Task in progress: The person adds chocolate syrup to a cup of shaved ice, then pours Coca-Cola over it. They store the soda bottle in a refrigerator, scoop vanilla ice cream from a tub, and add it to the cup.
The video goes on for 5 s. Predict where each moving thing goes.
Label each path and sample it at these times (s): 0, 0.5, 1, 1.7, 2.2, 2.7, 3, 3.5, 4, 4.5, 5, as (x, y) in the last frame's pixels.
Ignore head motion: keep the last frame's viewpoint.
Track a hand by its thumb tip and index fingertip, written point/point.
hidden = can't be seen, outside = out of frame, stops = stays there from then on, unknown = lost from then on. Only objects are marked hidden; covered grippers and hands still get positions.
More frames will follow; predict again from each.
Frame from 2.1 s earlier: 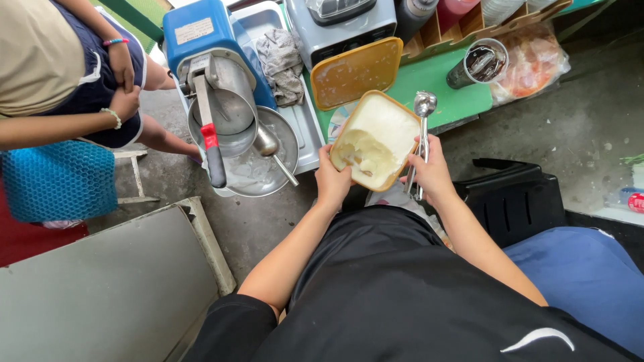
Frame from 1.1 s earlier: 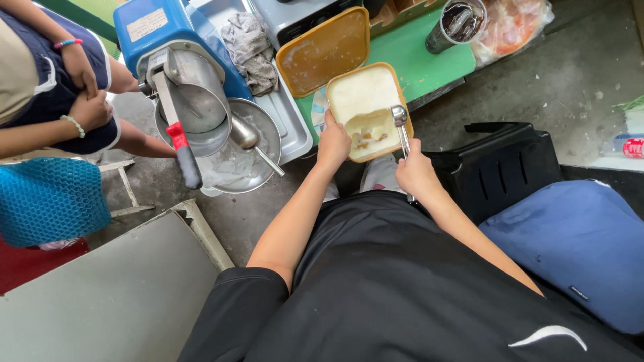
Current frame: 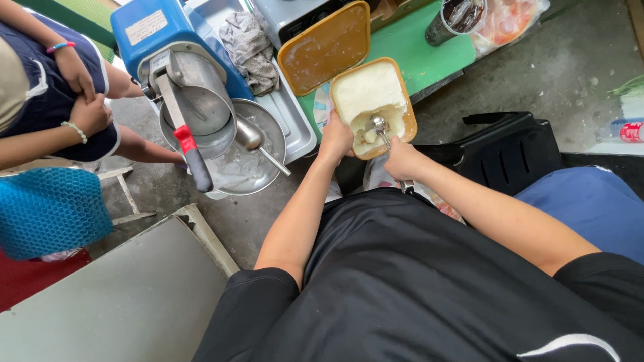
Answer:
orange tub of vanilla ice cream: (373, 108) (372, 106) (373, 102) (368, 92) stops
metal ice cream scoop: (391, 149) (394, 149) (394, 146) (392, 131) (393, 128) (391, 130) (388, 129) (389, 128) (386, 129) (387, 130) (384, 136)
left hand: (345, 121)/(334, 108) (345, 117)/(333, 106) (344, 113)/(333, 104) (336, 98)/(332, 94) (340, 96)/(336, 92) (339, 96)/(335, 94) stops
right hand: (391, 165)/(391, 156) (396, 161)/(395, 154) (395, 157)/(390, 150) (396, 140)/(393, 136) (393, 137)/(386, 132) (395, 140)/(389, 133) (389, 136)/(385, 132) (388, 140)/(381, 130) (391, 141)/(385, 134) (389, 144)/(389, 132) (386, 147)/(381, 137)

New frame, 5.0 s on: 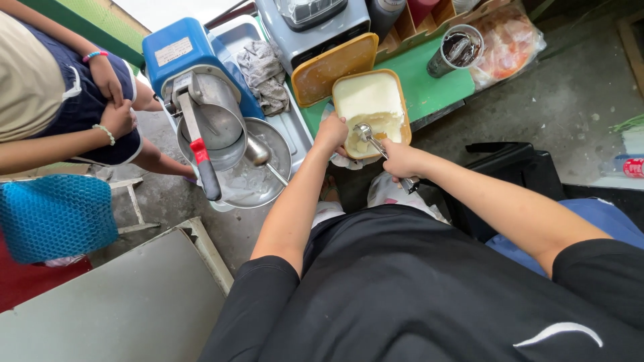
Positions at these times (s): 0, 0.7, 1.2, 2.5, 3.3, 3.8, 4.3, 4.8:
right hand: (387, 166)/(382, 156) (391, 165)/(382, 157) (393, 163)/(389, 156) (391, 157)/(386, 151) (381, 159)/(380, 154) (372, 172)/(371, 165) (381, 174)/(376, 166) (383, 168)/(384, 158)

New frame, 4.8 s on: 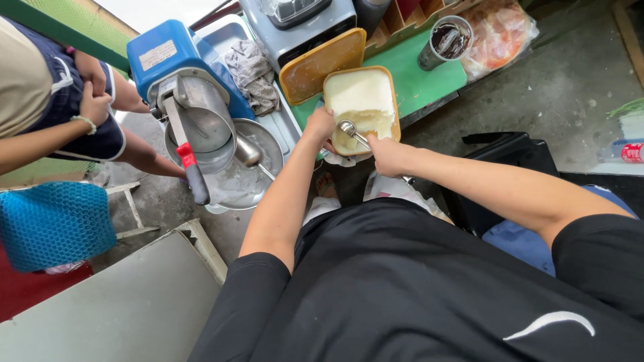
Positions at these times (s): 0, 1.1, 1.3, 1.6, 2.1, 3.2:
metal ice cream scoop: (372, 148) (369, 149) (369, 151) (368, 148) (389, 137) (474, 66)
right hand: (375, 162)/(376, 152) (368, 161)/(364, 153) (370, 160)/(366, 149) (363, 151)/(361, 149) (382, 137)/(380, 134) (471, 67)/(470, 69)

